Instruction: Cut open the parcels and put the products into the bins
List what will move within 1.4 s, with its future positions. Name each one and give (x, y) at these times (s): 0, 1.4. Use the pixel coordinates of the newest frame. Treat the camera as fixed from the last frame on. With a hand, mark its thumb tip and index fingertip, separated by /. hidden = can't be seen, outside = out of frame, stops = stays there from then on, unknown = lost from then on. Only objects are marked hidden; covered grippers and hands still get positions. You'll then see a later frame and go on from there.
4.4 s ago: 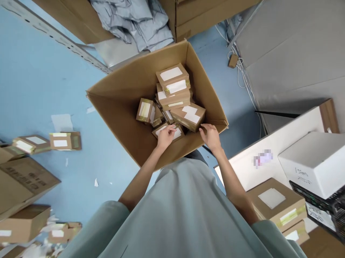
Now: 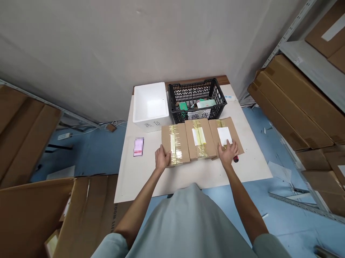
cardboard parcel with overlapping white labels: (175, 144) (170, 154)
right hand: (220, 144)/(226, 140) (169, 136)/(176, 128)

